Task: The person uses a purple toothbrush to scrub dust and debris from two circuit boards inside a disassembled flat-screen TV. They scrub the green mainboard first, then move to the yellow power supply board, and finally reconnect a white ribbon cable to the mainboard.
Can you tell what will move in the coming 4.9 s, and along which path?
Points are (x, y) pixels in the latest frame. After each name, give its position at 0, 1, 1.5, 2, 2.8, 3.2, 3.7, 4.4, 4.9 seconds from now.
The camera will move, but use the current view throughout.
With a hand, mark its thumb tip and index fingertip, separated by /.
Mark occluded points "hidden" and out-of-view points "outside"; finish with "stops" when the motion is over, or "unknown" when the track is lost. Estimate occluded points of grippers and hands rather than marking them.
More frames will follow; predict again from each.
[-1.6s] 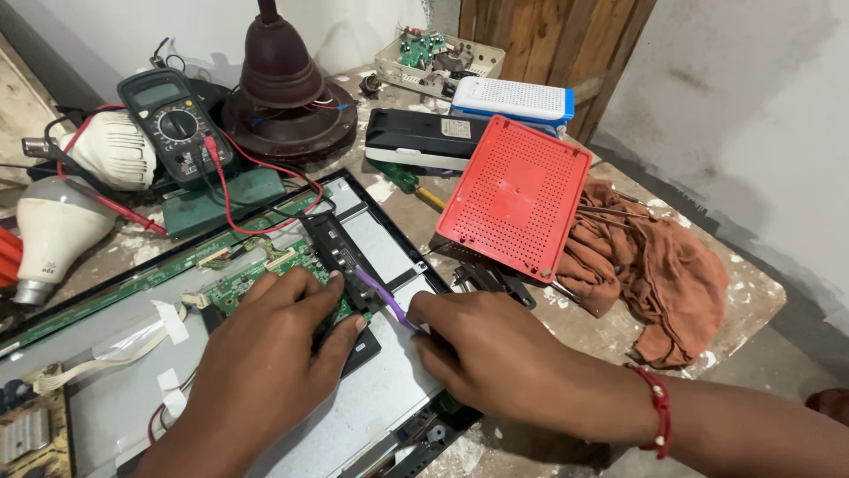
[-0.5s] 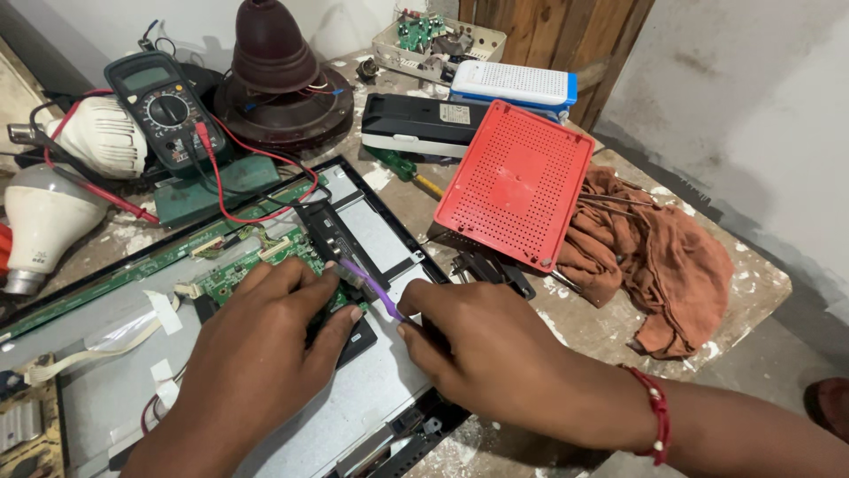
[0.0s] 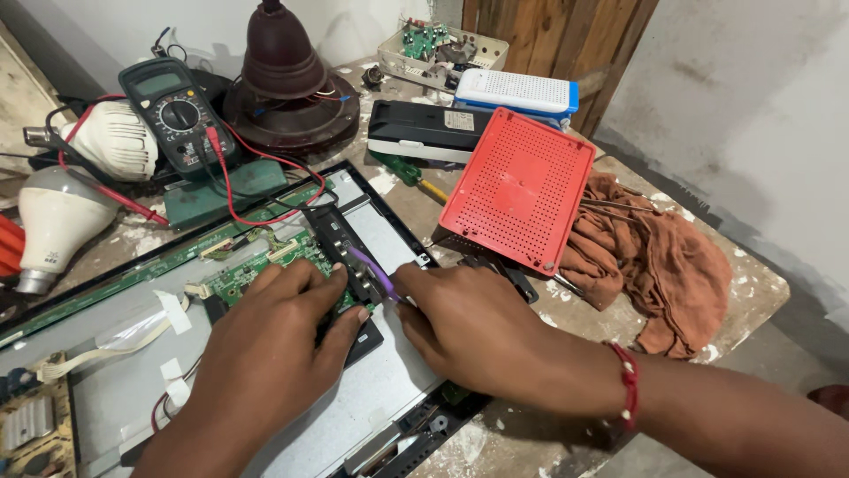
purple toothbrush: (385, 280) (358, 246) (344, 226) (348, 231) (390, 286) (371, 263) (372, 270) (367, 263) (378, 272)
right hand: (404, 314)/(414, 299) (371, 262)/(382, 261) (354, 244)/(360, 237) (366, 249)/(374, 249) (424, 326)/(411, 308) (398, 302)/(387, 278) (388, 297)/(375, 272) (395, 306)/(379, 273) (411, 321)/(397, 284)

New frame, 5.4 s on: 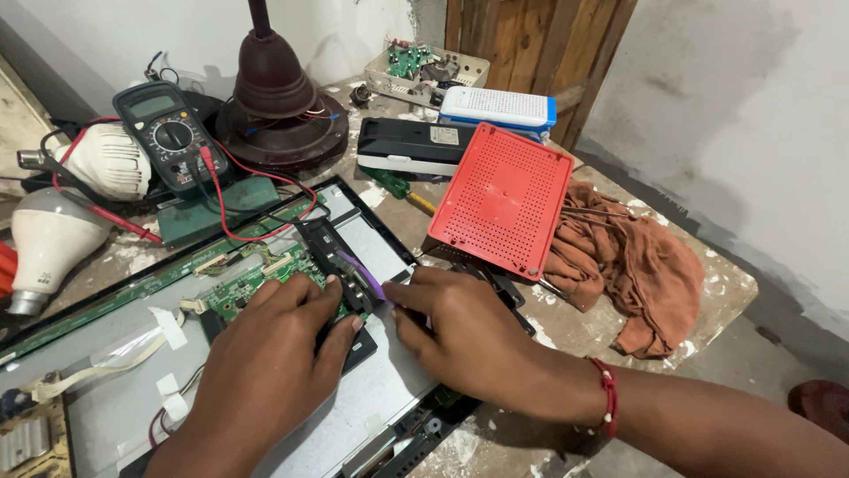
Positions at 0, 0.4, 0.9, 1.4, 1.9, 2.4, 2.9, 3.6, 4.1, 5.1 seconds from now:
purple toothbrush: (375, 288) (360, 278) (374, 290) (382, 301) (382, 307) (381, 307) (383, 307) (383, 309) (369, 289) (352, 266)
right hand: (401, 320)/(390, 296) (384, 321)/(374, 293) (404, 330)/(393, 310) (411, 344)/(395, 322) (414, 355)/(393, 326) (411, 354)/(395, 328) (411, 352)/(390, 321) (419, 366)/(400, 319) (402, 339)/(385, 295) (385, 314)/(371, 279)

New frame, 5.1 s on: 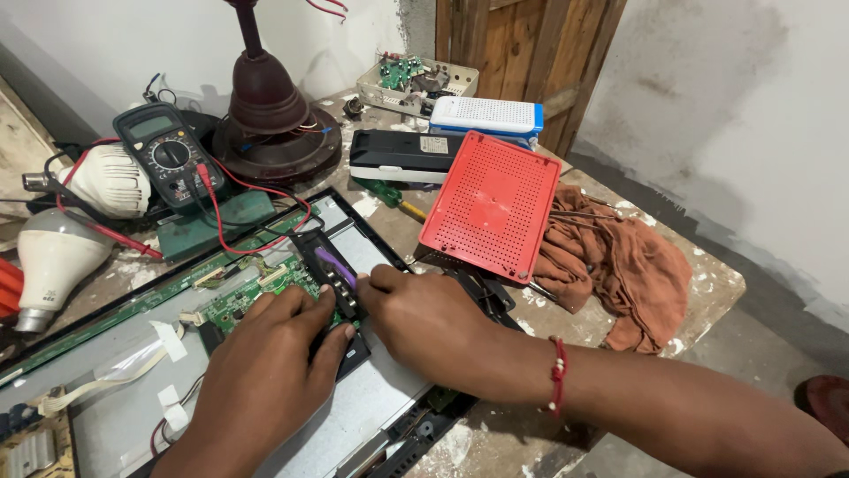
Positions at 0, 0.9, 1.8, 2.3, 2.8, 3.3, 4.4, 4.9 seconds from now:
purple toothbrush: (348, 275) (367, 295) (390, 326) (377, 312) (374, 302) (364, 284) (389, 330) (385, 304)
right hand: (381, 321)/(366, 287) (387, 319)/(374, 299) (417, 351)/(392, 337) (396, 328)/(386, 314) (393, 321)/(382, 304) (380, 304)/(374, 287) (418, 364)/(401, 342) (409, 334)/(395, 308)

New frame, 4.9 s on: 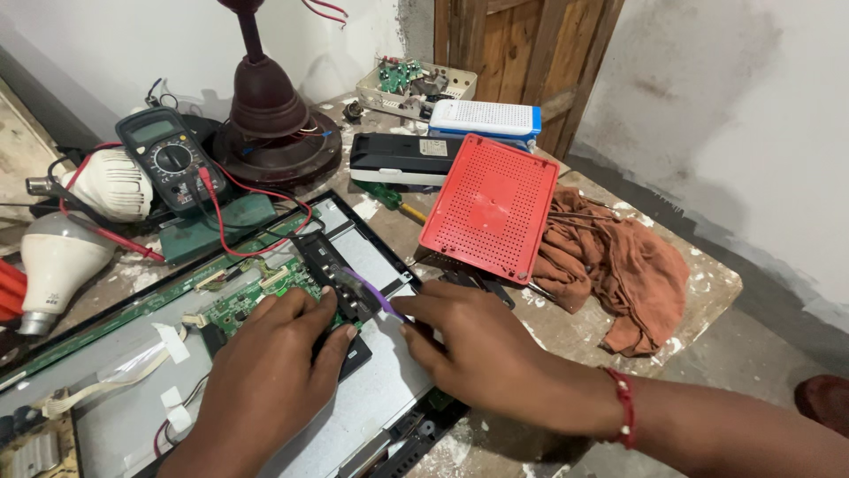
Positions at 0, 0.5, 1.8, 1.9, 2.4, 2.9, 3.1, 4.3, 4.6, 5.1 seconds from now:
purple toothbrush: (386, 305) (392, 323) (348, 271) (343, 263) (343, 262) (402, 322) (394, 271) (390, 278) (412, 296) (366, 297)
left hand: (342, 334)/(333, 297) (345, 333)/(333, 295) (348, 334)/(337, 295) (349, 335)/(338, 298) (351, 336)/(332, 302) (353, 332)/(322, 289) (354, 334)/(325, 284) (356, 334)/(338, 290) (356, 330)/(337, 288) (331, 273)/(312, 270)
right hand: (410, 335)/(396, 309) (426, 367)/(406, 336) (374, 302)/(360, 281) (367, 292)/(356, 273) (371, 291)/(358, 274) (448, 353)/(420, 330) (430, 300)/(406, 276) (422, 298)/(401, 281) (449, 320)/(425, 299) (389, 315)/(375, 299)

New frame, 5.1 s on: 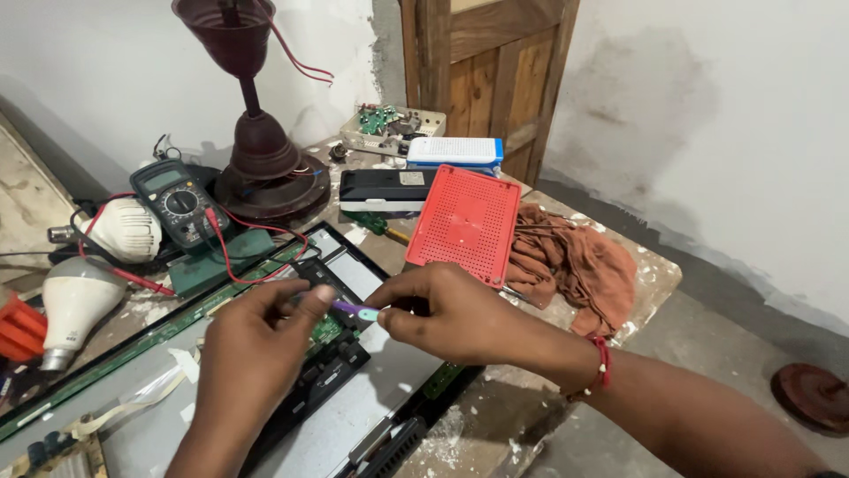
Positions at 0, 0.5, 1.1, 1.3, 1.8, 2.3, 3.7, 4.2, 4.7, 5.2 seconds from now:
purple toothbrush: (361, 312) (331, 343) (228, 372) (184, 375) (177, 396) (211, 395) (225, 376) (250, 366) (264, 374) (247, 401)
left hand: (328, 292)/(311, 293) (254, 318)/(279, 350) (140, 349)/(177, 367) (87, 358)/(121, 367) (120, 370)/(127, 373) (110, 375)/(146, 397) (115, 368)/(155, 382) (31, 459)/(11, 477) outside outside/(36, 471)
right hand: (383, 324)/(369, 313) (364, 344)/(346, 347) (258, 392)/(255, 374) (216, 391)/(213, 365) (191, 411)/(194, 392) (242, 409)/(234, 388) (256, 382)/(264, 362) (277, 379)/(289, 355) (295, 387)/(294, 363) (289, 409)/(278, 386)

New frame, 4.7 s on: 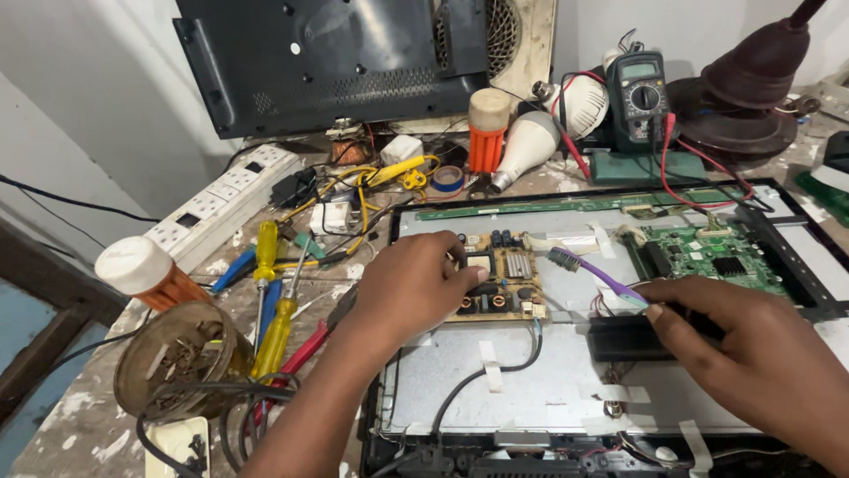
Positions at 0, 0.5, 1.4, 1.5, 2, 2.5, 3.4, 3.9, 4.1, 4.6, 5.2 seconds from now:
purple toothbrush: (616, 285) (601, 298) (496, 419) (493, 425) (486, 421) (486, 393) (477, 374) (486, 391) (484, 398) (490, 406) (486, 389)
left hand: (481, 278)/(457, 267) (476, 262)/(460, 247) (427, 327)/(417, 311) (427, 329)/(418, 311) (424, 333)/(416, 315) (419, 332)/(412, 313) (417, 328)/(411, 309) (418, 327)/(410, 307) (415, 328)/(408, 306) (403, 321)/(406, 304) (414, 327)/(407, 305)
right hand: (647, 316)/(644, 294) (645, 330)/(632, 304) (536, 416)/(505, 400) (534, 410)/(507, 399) (542, 408)/(504, 396) (534, 381)/(502, 373) (524, 371)/(493, 359) (538, 387)/(504, 377) (549, 398)/(509, 390) (538, 405)/(509, 391) (527, 374)/(492, 364)

